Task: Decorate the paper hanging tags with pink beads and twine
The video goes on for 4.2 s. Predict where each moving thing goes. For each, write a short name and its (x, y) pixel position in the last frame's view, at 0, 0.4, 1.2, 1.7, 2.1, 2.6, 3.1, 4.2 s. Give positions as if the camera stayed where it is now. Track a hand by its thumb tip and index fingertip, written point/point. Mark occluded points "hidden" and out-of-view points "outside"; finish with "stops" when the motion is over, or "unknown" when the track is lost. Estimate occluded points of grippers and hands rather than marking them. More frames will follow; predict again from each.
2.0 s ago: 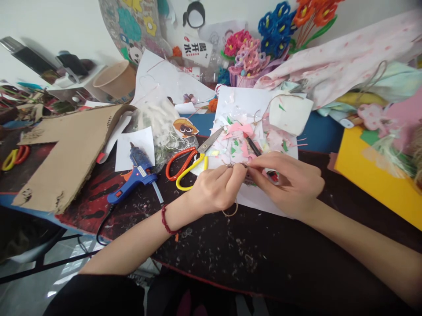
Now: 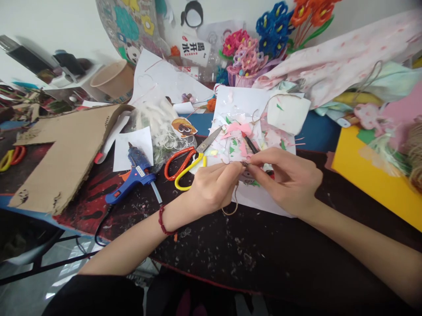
cartoon paper tag with twine loop: (246, 172) (245, 173) (249, 171) (249, 170) (247, 174) (247, 176) (245, 178) (244, 181)
left hand: (236, 172)/(240, 178) (238, 171)/(240, 179) (243, 171)/(247, 172) (238, 172)/(240, 171) (234, 176)/(237, 178) (238, 177)/(239, 184) (229, 175)/(239, 188) (226, 178)/(239, 190)
right hand: (252, 168)/(248, 166) (250, 168)/(246, 166) (253, 169)/(252, 169) (252, 167)/(252, 167) (251, 170)/(251, 170) (250, 173)/(248, 171) (250, 174)/(246, 173) (251, 175)/(242, 176)

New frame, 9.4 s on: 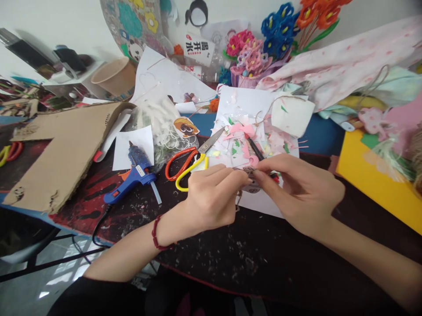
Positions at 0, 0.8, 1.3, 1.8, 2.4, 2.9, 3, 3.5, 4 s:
cartoon paper tag with twine loop: (251, 181) (249, 177) (250, 181) (249, 183) (250, 184) (250, 184) (249, 185) (252, 167) (263, 166)
left hand: (236, 179)/(246, 190) (233, 181)/(244, 190) (232, 179)/(245, 190) (231, 181)/(244, 192) (233, 181)/(246, 191) (230, 182)/(244, 193) (229, 181)/(243, 194) (231, 173)/(239, 181) (231, 167)/(235, 150)
right hand: (256, 177)/(254, 174) (258, 172)/(258, 171) (256, 175)/(255, 174) (255, 177)/(252, 175) (256, 178)/(253, 175) (256, 178)/(254, 176) (256, 179)/(252, 177) (266, 166)/(263, 164) (298, 168)/(274, 171)

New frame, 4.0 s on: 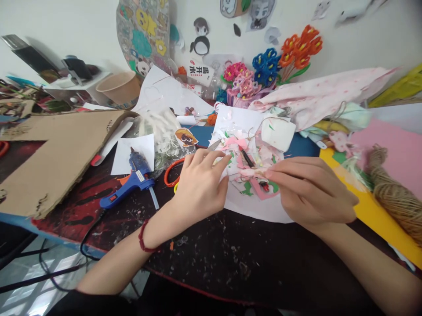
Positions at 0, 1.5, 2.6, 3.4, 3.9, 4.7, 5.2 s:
cartoon paper tag with twine loop: (256, 173) (246, 185) (246, 179) (243, 182) (244, 181) (243, 179) (242, 175)
left hand: (228, 174)/(232, 159) (250, 179)/(248, 173) (244, 171)/(240, 172) (236, 163)/(224, 193) (239, 167)/(238, 164) (245, 178)/(236, 180) (242, 175)/(236, 177)
right hand: (283, 176)/(265, 177) (255, 176)/(254, 178) (257, 175)/(250, 175) (256, 180)/(251, 180) (259, 179)/(252, 177) stops

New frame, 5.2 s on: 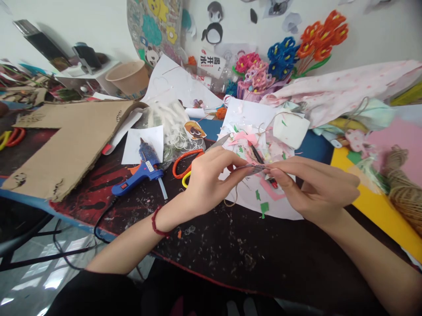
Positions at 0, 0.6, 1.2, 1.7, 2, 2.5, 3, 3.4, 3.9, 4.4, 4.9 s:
cartoon paper tag with twine loop: (254, 169) (257, 170) (258, 178) (261, 181) (260, 183) (262, 187) (259, 187) (256, 189) (255, 189) (252, 188) (256, 185)
left hand: (254, 169)/(247, 171) (255, 173)/(251, 174) (262, 180)/(256, 178) (261, 182)/(255, 178) (262, 180)/(255, 176) (264, 177)/(265, 174) (264, 173)/(262, 173) (263, 174)/(252, 176) (261, 179)/(251, 178) (259, 174)/(249, 175) (246, 161)/(246, 156)
right hand: (270, 171)/(264, 171) (265, 176)/(266, 165) (267, 171)/(268, 171) (274, 167)/(272, 167) (271, 167)/(268, 168) (270, 167)/(269, 168) (266, 171)/(264, 168) (263, 171)/(262, 173) (260, 175)/(254, 175) (259, 175)/(254, 176) (264, 170)/(261, 170)

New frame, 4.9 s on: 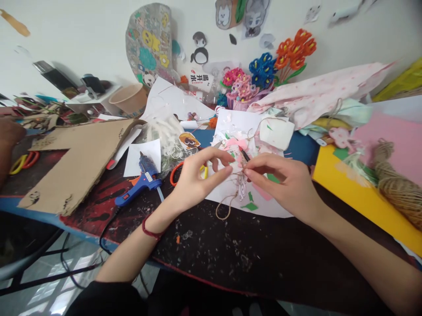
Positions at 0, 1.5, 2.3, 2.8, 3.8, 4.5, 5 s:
cartoon paper tag with twine loop: (242, 186) (260, 178) (261, 176) (263, 181) (262, 177) (265, 148) (293, 144)
scissors with red and yellow handles: (195, 164) (195, 155) (204, 175) (215, 180) (214, 177) (188, 165) (156, 179)
left hand: (231, 165)/(231, 160) (196, 174)/(186, 166) (214, 196)/(199, 172) (217, 195)/(208, 180) (223, 189)/(204, 188) (189, 170)/(180, 171) (242, 144)/(246, 139)
right hand: (248, 172)/(246, 172) (260, 164)/(260, 164) (261, 163)/(261, 163) (259, 168)/(257, 167) (259, 165)/(260, 166) (286, 132)/(283, 130) (400, 133)/(387, 129)

